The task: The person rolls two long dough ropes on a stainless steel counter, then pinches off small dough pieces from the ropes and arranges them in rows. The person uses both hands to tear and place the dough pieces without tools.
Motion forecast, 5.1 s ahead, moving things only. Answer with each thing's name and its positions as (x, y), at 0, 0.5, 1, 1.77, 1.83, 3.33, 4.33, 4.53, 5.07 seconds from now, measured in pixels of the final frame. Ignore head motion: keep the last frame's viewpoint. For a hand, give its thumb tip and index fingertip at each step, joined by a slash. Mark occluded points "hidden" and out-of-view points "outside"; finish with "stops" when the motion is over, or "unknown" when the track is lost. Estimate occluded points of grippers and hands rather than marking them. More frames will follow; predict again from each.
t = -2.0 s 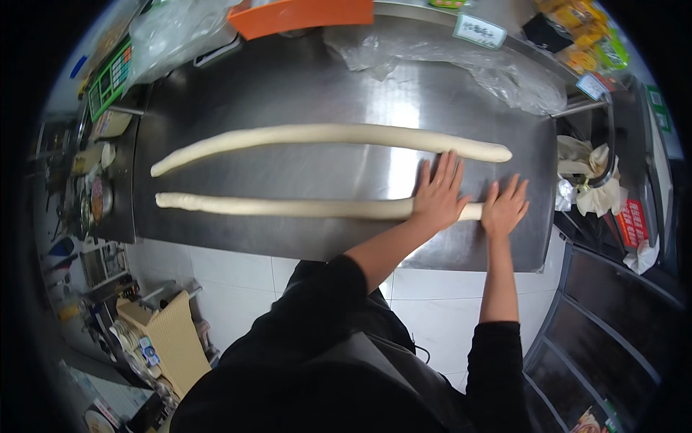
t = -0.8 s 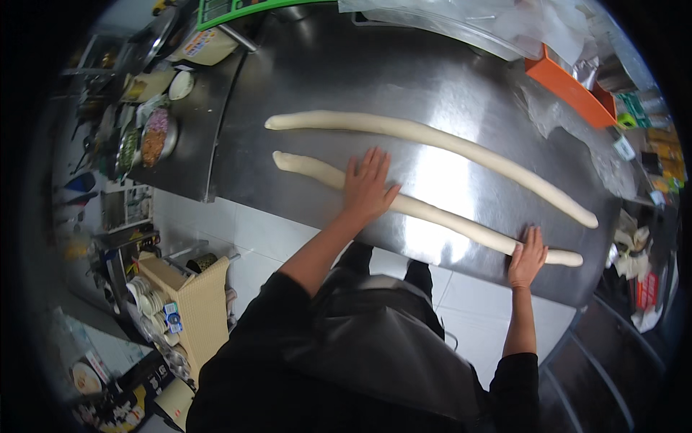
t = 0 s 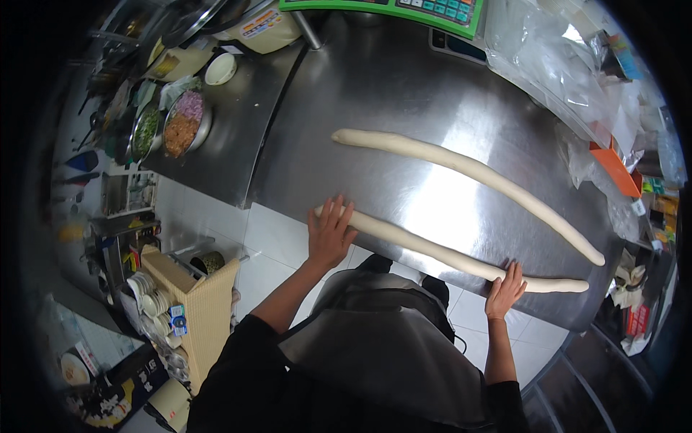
long dough rope: (465, 263) (464, 233) (472, 237) (485, 240) (484, 243) (480, 244) (492, 205) (509, 211) (516, 187)
left hand: (356, 230)/(349, 202) (346, 174)/(332, 146) (504, 220)/(499, 191) (454, 190)/(449, 163) (448, 197)/(446, 171) (432, 224)/(437, 193) (439, 213)/(443, 193) (395, 204)/(390, 180) (379, 148)/(382, 131)
right hand: (498, 274)/(515, 261) (494, 241)/(511, 225) (495, 209)/(514, 198) (547, 245)/(567, 239) (542, 256)/(559, 247) (559, 293)/(569, 282) (591, 237)/(595, 226) (556, 234)/(560, 218) (539, 203)/(544, 191)

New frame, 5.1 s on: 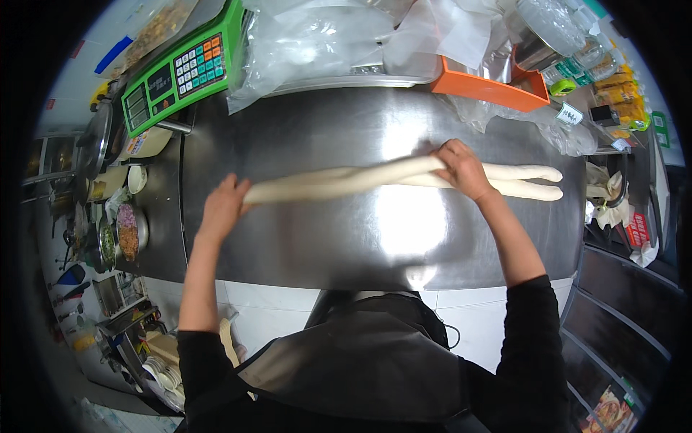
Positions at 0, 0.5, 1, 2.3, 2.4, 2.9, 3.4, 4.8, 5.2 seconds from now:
long dough rope: (411, 166) (416, 152) (411, 147) stops
long dough rope: (409, 180) (409, 180) (409, 180) (409, 180) (409, 180) (406, 170) (407, 177) (392, 197) (398, 203)
left hand: (251, 202)/(245, 187) (260, 165)/(258, 149) (251, 374)/(267, 341) (125, 381)/(121, 358) (167, 312)/(158, 309) (201, 211)/(199, 213) (300, 185)/(287, 164) (486, 185)/(484, 158) (488, 183)/(480, 157)
right hand: (437, 172)/(435, 158) (429, 184)/(429, 179) (441, 165)/(439, 170) (182, 214)/(191, 213) (176, 202)/(181, 197) (236, 201)/(238, 190) (348, 187)/(356, 162) (509, 180)/(524, 163) (523, 201)/(527, 199)

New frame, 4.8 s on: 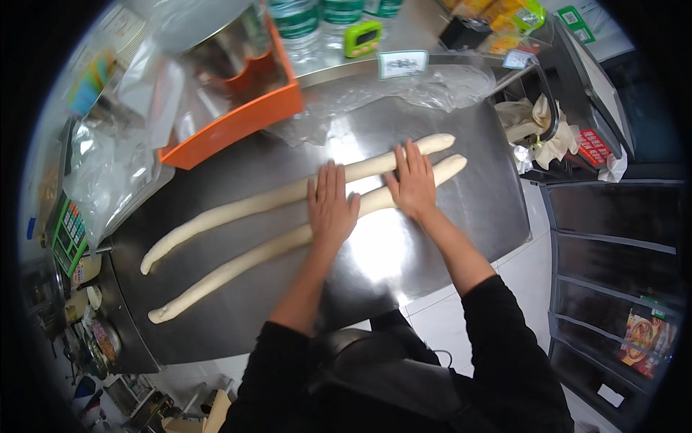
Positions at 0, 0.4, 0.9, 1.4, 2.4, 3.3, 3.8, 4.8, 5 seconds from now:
long dough rope: (303, 235) (309, 240) (321, 262) (326, 259) (315, 224) (324, 269) (309, 247) (298, 275) (284, 259)
left hand: (360, 196)/(344, 169) (362, 192)/(337, 171) (406, 244)/(385, 214) (452, 257)/(442, 223) (284, 197)/(253, 186) (279, 290)/(258, 269) (219, 265)/(196, 251) (186, 297)/(168, 281) (169, 280)/(150, 268)
right hand: (389, 175)/(400, 148) (422, 189)/(427, 183) (454, 217)/(460, 195) (475, 231)/(476, 210) (439, 173)/(451, 152) (329, 273)/(330, 247) (323, 219)/(326, 191) (267, 282)/(266, 257) (232, 264)/(228, 243)

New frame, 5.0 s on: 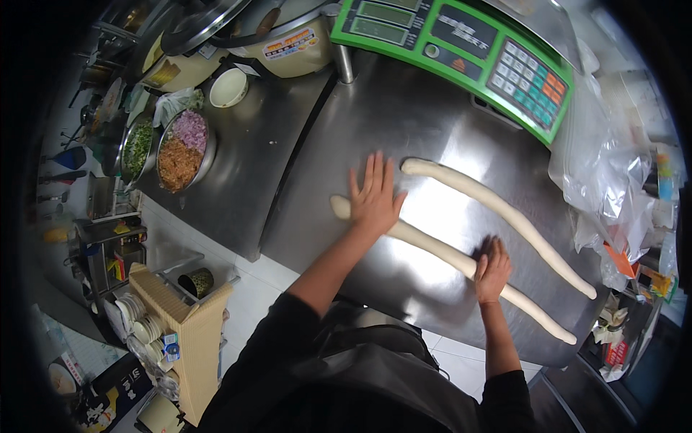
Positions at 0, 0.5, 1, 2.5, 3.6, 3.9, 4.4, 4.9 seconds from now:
long dough rope: (460, 261) (452, 298) (446, 301) (458, 281) (453, 271) (461, 276) (455, 276) (455, 276)
small white digital scale: (493, 109) (492, 132) (491, 152) (507, 169) stops
left hand: (406, 198)/(397, 165) (354, 256)/(344, 229) (355, 260)/(340, 241) (386, 264)/(389, 250) (409, 253)/(418, 234) (416, 256)/(424, 238) (446, 222)/(441, 202) (443, 230)/(451, 199)
right hand: (485, 256)/(497, 240) (508, 109)/(521, 96) (529, 153)/(539, 143) (463, 299)/(473, 286) (471, 290)/(483, 278) (540, 331)/(549, 323) (557, 294)/(565, 286) (539, 269)/(545, 258)

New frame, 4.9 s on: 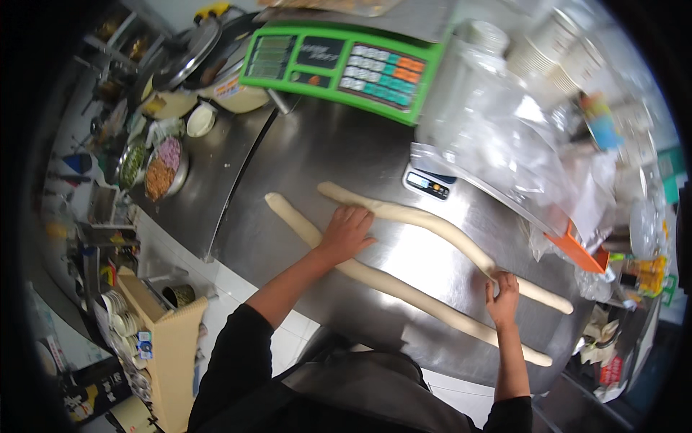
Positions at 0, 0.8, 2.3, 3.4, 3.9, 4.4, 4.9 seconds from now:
long dough rope: (402, 291) (402, 291) (405, 296) (422, 295) (399, 313) (401, 293) (369, 309)
left hand: (371, 242)/(374, 210) (376, 244)/(380, 219) (364, 302)/(373, 276) (430, 321)/(443, 297) (362, 320)/(377, 299) (314, 261)/(321, 252) (285, 244)/(293, 230)
right hand: (488, 282)/(495, 269) (515, 184)/(518, 181) (504, 295)/(499, 290) (484, 350)/(494, 337) (447, 357)/(460, 343) (418, 339)/(429, 332) (367, 325)/(380, 313)

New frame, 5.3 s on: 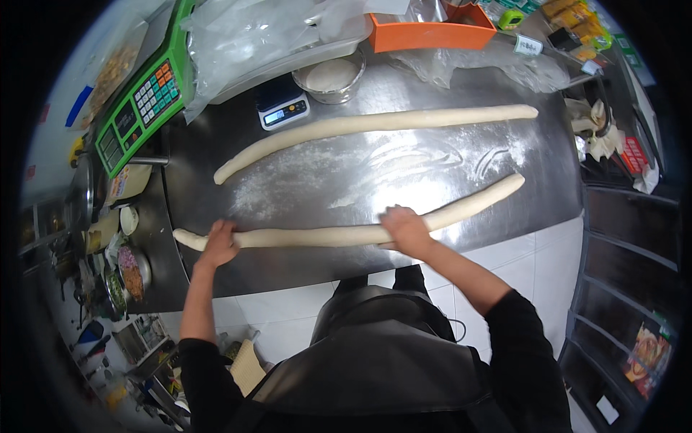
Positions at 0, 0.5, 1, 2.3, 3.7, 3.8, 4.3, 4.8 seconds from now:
long dough rope: (357, 235) (374, 233) (370, 232) (394, 239) (269, 238) stops
small dough piece: hidden hidden hidden (476, 217) (298, 82) (305, 82) (288, 88) (290, 86)
left hand: (234, 242)/(234, 225) (448, 200)/(451, 177) (325, 210)/(309, 191) (486, 226)/(478, 208) (350, 246)/(340, 225) (352, 244)/(342, 222) (354, 245)/(349, 235) (354, 244)/(349, 236)
right hand: (380, 244)/(381, 221) (451, 226)/(450, 207) (486, 205)/(486, 185) (466, 232)/(476, 206) (286, 70)/(293, 63) (294, 67)/(298, 59) (281, 66)/(287, 58) (288, 69)/(291, 56)

